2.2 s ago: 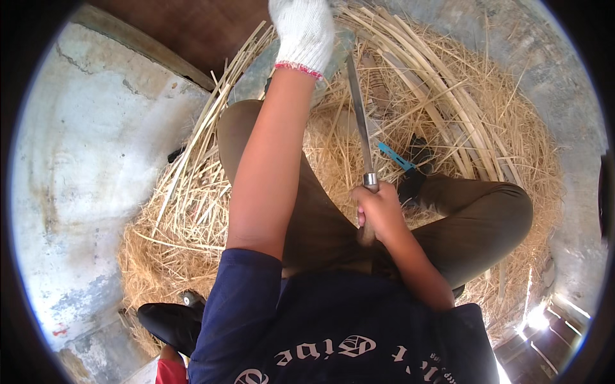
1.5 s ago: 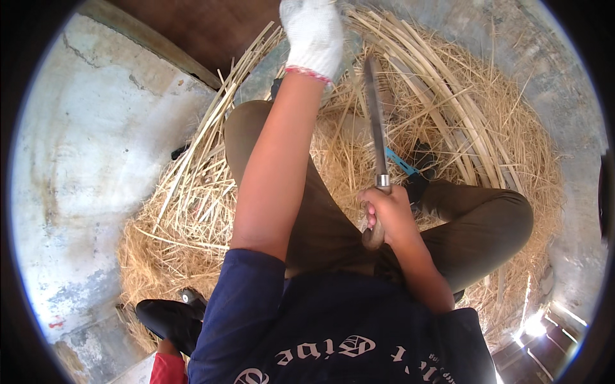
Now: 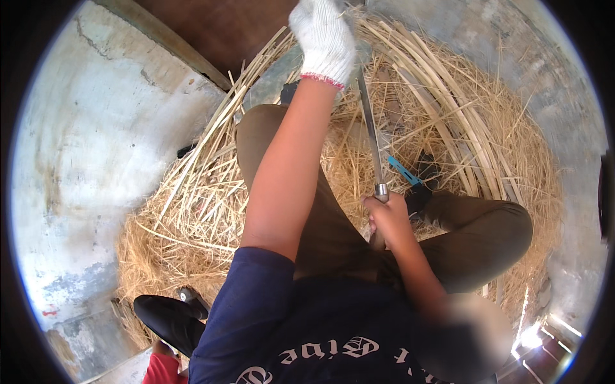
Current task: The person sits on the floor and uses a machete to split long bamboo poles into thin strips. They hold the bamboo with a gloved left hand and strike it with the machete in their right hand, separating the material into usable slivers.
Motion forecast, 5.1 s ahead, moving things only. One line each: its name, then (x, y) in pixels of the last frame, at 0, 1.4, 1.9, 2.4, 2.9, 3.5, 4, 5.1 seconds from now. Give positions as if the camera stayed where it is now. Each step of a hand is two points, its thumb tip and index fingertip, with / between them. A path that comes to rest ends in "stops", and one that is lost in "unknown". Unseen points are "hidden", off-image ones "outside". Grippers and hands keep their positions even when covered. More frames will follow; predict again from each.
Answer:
machete with curved wooden handle: (376, 158) (376, 156) (368, 160) (379, 154) (391, 160) (384, 161) (471, 121) (562, 199)
thin bamboo strip: hidden hidden hidden (217, 86) (125, 162) hidden hidden hidden
left hand: outside/(325, 4) outside/(318, 12) outside/(305, 16) (74, 108)/(114, 112) (55, 290)/(75, 284) (266, 153)/(258, 155) (213, 106)/(216, 107) (413, 122)/(410, 115)
right hand: (365, 197)/(373, 211) (368, 198)/(373, 210) (361, 195)/(364, 205) (371, 185)/(376, 189) (377, 178)/(373, 187) (368, 182)/(370, 188) (432, 163)/(434, 169) (517, 215)/(516, 219)

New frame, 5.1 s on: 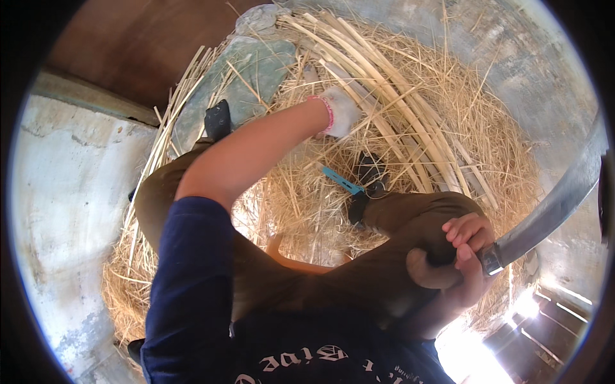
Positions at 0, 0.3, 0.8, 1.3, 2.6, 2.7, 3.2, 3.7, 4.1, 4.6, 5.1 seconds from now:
machete with curved wooden handle: (533, 230) (532, 241) (532, 239) (540, 209) hidden hidden (581, 122) (567, 99) (562, 100) (566, 132) (562, 148)
long flat bamboo slat: (360, 104) (374, 114) (366, 130) (444, 14) (544, 30) (546, 52) (530, 73) (505, 68) (505, 72) (514, 111) (517, 125)
small blue tool: (341, 180) (341, 180) (341, 180) (341, 180) (341, 180) (341, 180) (341, 180) (359, 201) (381, 196) stops
left hand: (343, 127)/(341, 119) (400, 132)/(397, 120) (379, 156)/(380, 153) (448, 26)/(444, 27) (351, 19)/(317, 19) (350, 19)/(307, 19) (327, 153)/(314, 133) (363, 199)/(348, 192) (314, 157)/(298, 137) (338, 172)/(339, 162) (348, 165)/(348, 164)
right hand: (464, 257)/(465, 256) (458, 267)/(466, 264) (427, 260)/(470, 258) (459, 251)/(467, 255) unknown

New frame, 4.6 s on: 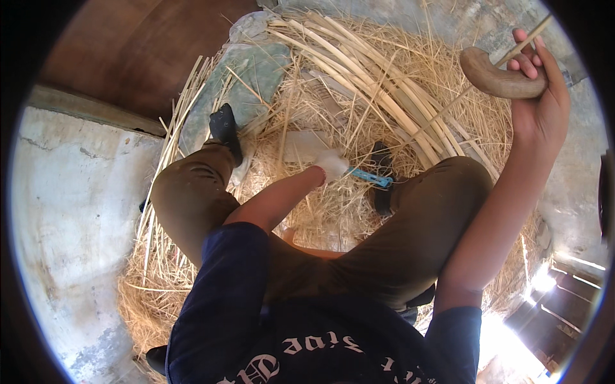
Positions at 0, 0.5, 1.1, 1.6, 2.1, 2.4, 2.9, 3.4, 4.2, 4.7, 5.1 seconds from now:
machete with curved wooden handle: (543, 79) (544, 96) (543, 109) (551, 136) (548, 113) (552, 144) (541, 126) (506, 100) (507, 116) (540, 168) (526, 150)
long flat bamboo slat: (492, 69) (499, 84) (490, 102) (500, 124) (495, 103) (498, 126) (480, 117) (451, 90) (456, 102) (486, 148) (475, 136)
left hand: (343, 160)/(343, 152) (352, 152)/(352, 152) (370, 158)/(351, 153) (357, 159)/(356, 155) (345, 150)/(332, 152) (370, 172)/(364, 172) (355, 165)/(353, 161) (330, 212)/(323, 207) (334, 141)/(317, 119) (384, 167)/(362, 145) (335, 162)/(337, 149)
right hand: (539, 47)/(536, 56) (546, 63)/(536, 58) (557, 76)/(540, 57) (568, 103)/(551, 79) (564, 83)/(548, 59) (576, 104)/(564, 83) (561, 84)/(548, 65) (521, 36)/(525, 48) (530, 49)/(535, 66) (562, 98)/(564, 102) (542, 77)/(543, 80)

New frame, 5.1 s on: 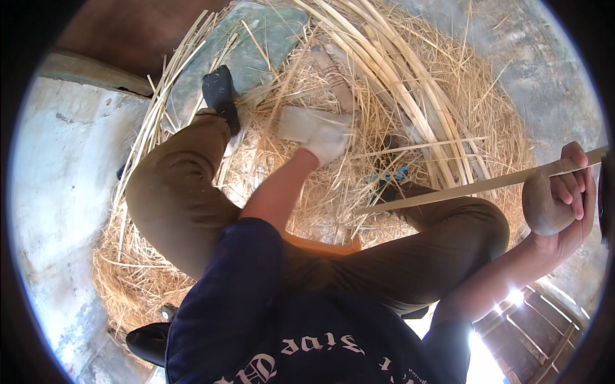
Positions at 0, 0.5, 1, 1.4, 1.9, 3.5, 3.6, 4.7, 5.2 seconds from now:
machete with curved wooden handle: (548, 211) (539, 209) (534, 210) (526, 93) (425, 38) (301, 170) (305, 166) (441, 148) (439, 148)
long flat bamboo slat: (509, 180) (506, 170) (509, 172) (468, 73) outside (197, 38) (200, 41) (476, 90) (472, 92)
flat grey rectangular block: (314, 126) (313, 126) (312, 130) (307, 143) stops
left hand: (339, 148)/(343, 134) (307, 144)/(316, 109) (306, 146)/(313, 114) outside unknown
right hand: (583, 160)/(584, 164) (581, 145)/(581, 149) (579, 148)/(578, 156) (523, 44)/(520, 54) (343, 43)/(334, 56) (290, 214)/(302, 225) (291, 212)/(302, 224) (376, 159)/(382, 175) (375, 163)/(381, 179)

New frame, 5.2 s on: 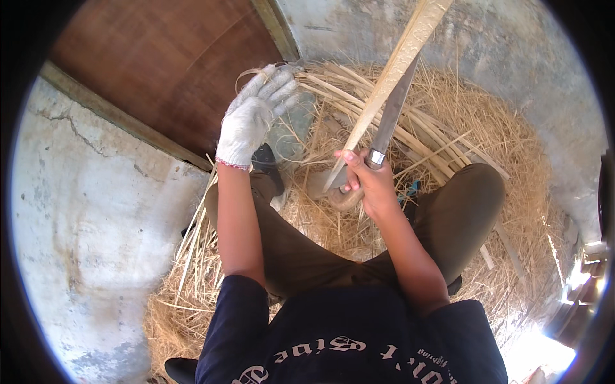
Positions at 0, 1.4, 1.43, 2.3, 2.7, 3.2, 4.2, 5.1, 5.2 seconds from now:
machete with curved wooden handle: (385, 131) (391, 102) (390, 97) (322, 176) (315, 179) (338, 183) stops
long flat bamboo slat: (382, 88) (327, 79) (321, 79) (247, 104) (251, 101) (252, 96) (254, 87) (241, 98) (240, 99)
left hand: (269, 94)/(277, 68) (237, 76)/(245, 36) (259, 64)/(259, 27) (198, 73)/(231, 82) (207, 62)/(241, 71) (230, 60)/(252, 70) (239, 53)/(262, 62) (223, 69)/(246, 72) (219, 68)/(243, 66)
right hand: (348, 153)/(362, 167) (333, 135)/(348, 147) (329, 130)/(345, 142) (311, 209)/(323, 216) (306, 218)/(319, 230) (333, 230)/(341, 249) (330, 227)/(338, 249) (328, 236)/(335, 253) (328, 236)/(336, 253)

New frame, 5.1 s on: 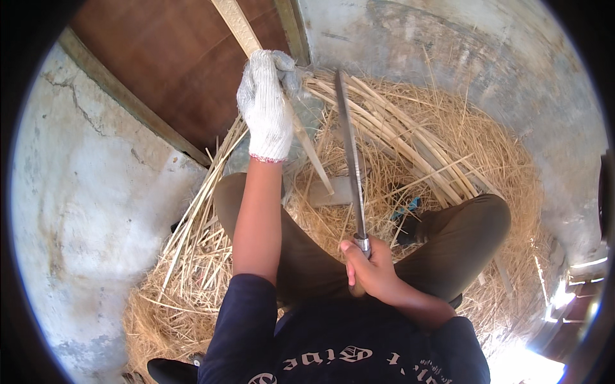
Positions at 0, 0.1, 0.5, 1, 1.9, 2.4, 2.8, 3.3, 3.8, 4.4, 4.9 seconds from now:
machete with curved wooden handle: (355, 187) (355, 188) (354, 192) (354, 192) (362, 188) (347, 204) (356, 196) (351, 208) (349, 205) (348, 204) (338, 210)
long flat bamboo slat: (277, 91) (274, 92) (283, 89) (296, 93) (293, 91) (297, 95) (298, 98) (297, 100) (295, 104) (289, 100) (281, 105)
left hand: (264, 57)/(286, 65) (259, 55)/(282, 58) (280, 56)/(282, 49) (295, 59)/(285, 50) (286, 60)/(286, 51) (286, 60)/(286, 51) (287, 61)/(288, 52) (288, 64)/(288, 58) (287, 65)/(284, 63) (282, 64)/(280, 66) (266, 63)/(267, 65)
right hand: (342, 244)/(346, 261) (342, 243)/(348, 261) (344, 238)/(350, 253) (345, 244)/(351, 260) (349, 239)/(352, 254) (342, 244)/(347, 258) (346, 247)/(351, 261) (349, 245)/(355, 258) (349, 242)/(357, 251) (345, 246)/(349, 256) (335, 254)/(344, 272)

